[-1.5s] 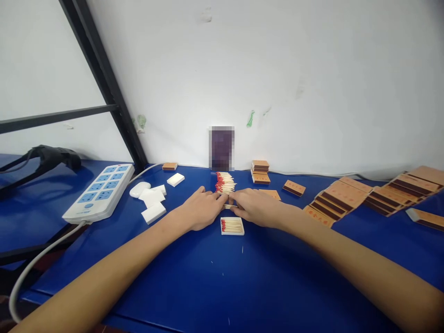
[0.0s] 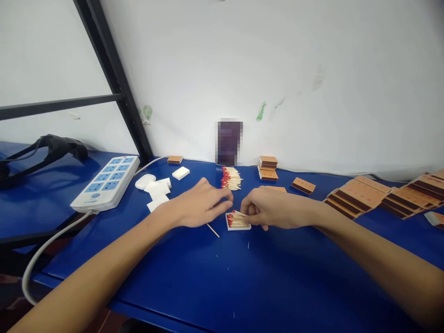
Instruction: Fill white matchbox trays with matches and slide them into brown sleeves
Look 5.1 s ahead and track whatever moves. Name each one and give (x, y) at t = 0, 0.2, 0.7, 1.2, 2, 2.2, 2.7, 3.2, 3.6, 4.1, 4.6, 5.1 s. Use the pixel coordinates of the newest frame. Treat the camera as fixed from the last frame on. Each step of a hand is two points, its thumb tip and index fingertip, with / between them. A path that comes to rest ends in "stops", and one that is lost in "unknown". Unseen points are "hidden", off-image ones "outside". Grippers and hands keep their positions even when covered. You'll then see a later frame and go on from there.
white matchbox tray: (238, 222) (238, 222) (239, 224) (239, 225) (241, 227) (241, 227) (240, 227) (242, 226) (242, 223) (240, 221) (240, 222) (236, 213)
single red-tipped match: (213, 230) (213, 230) (224, 204) (228, 201) hidden hidden hidden hidden hidden hidden hidden hidden
left hand: (231, 205)/(228, 209) (215, 216)/(215, 211) (222, 204)/(220, 207) (228, 199)/(223, 200) (242, 213)/(242, 218) (237, 211)/(238, 215) (235, 232)/(232, 215) (241, 236)/(232, 218) (241, 235)/(228, 216) (237, 232)/(233, 218) (239, 232)/(235, 217) (235, 220)/(240, 206)
right hand: (246, 221)/(250, 226) (245, 221)/(245, 225) (241, 221)/(243, 224) (248, 220)/(248, 219) (255, 220)/(254, 219) (245, 220)/(248, 220) (243, 225)/(244, 228) (243, 223)/(248, 224) (244, 216)/(247, 218) (247, 229)/(246, 223) (247, 219)/(249, 224) (270, 201)/(259, 190)

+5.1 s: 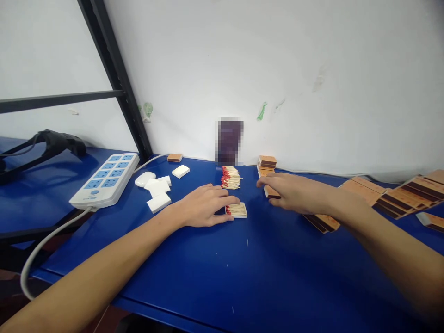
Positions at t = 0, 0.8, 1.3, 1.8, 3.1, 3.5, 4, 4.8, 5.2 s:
left hand: (235, 218)/(240, 205) (233, 217)/(238, 198) (222, 194)/(227, 187) (221, 195)/(223, 189) (222, 196)/(222, 195) (222, 194)/(220, 197) (217, 197)/(216, 197) (232, 208)/(224, 213) (225, 190)/(223, 196)
right hand: (269, 199)/(258, 189) (257, 202)/(245, 192) (239, 191)/(232, 187) (240, 192)/(234, 190) (239, 194)/(238, 196) (240, 194)/(240, 198) (240, 192)/(239, 197) (239, 189)/(239, 193) (243, 190)/(244, 195)

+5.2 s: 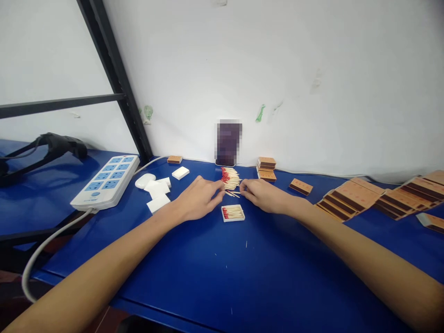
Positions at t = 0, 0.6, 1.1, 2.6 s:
left hand: (225, 192)/(222, 197) (220, 196)/(230, 191) (219, 197)/(229, 190) (228, 213)/(241, 204)

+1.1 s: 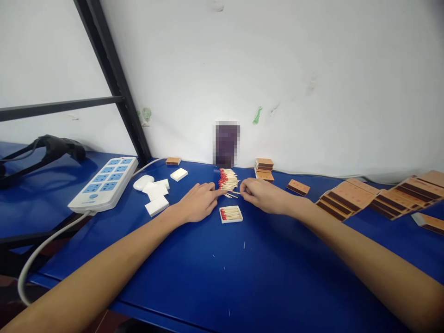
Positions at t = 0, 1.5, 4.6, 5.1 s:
left hand: (217, 198)/(228, 192) (226, 215)/(239, 205) unknown

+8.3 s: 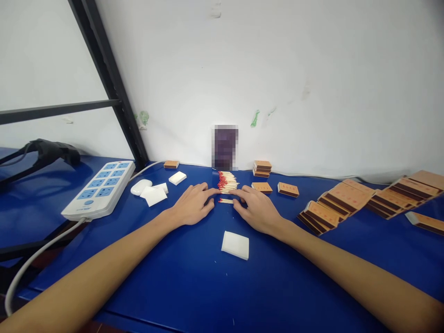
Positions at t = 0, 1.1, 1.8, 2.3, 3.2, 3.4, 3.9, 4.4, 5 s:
left hand: (214, 200)/(222, 192) (215, 201)/(222, 199) (211, 199)/(219, 192) (210, 199)/(222, 194) (211, 198)/(222, 192) (211, 199)/(222, 191) (213, 199)/(221, 193) (219, 202)/(224, 199) (229, 209)/(221, 207)
right hand: (235, 200)/(228, 194) (234, 200)/(228, 194) (234, 200)/(228, 193) (234, 200)/(230, 197) (234, 199)/(230, 194) (234, 199)/(230, 194) (234, 199)/(230, 195) (234, 203)/(230, 197) (231, 207)/(229, 210)

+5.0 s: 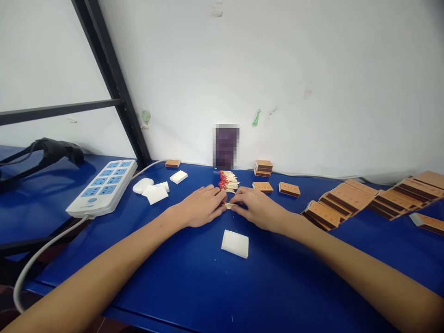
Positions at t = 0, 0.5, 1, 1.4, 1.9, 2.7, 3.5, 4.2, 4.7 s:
white matchbox tray: (235, 244) (235, 244) (235, 244) (235, 244) (235, 244) (234, 229) (234, 223) (234, 219) (234, 217)
bunch of red-tipped matches: (228, 204) (229, 207) (230, 207) (231, 207) (237, 223) (234, 226) (233, 222) stops
left hand: (229, 207)/(222, 206) (228, 209)/(221, 208) (228, 209)/(220, 208) (226, 209)/(222, 209) (230, 227)/(224, 228) (234, 237)/(229, 224) (234, 233)/(227, 222) (235, 229)/(229, 218) (233, 225)/(231, 214)
right hand: (231, 206)/(230, 209) (234, 209)/(234, 212) (233, 208)/(236, 211) (234, 210)/(236, 210) (242, 227)/(249, 233) (243, 228)/(254, 236) (239, 222)/(247, 232) (237, 219)/(245, 224) (237, 218)/(242, 220)

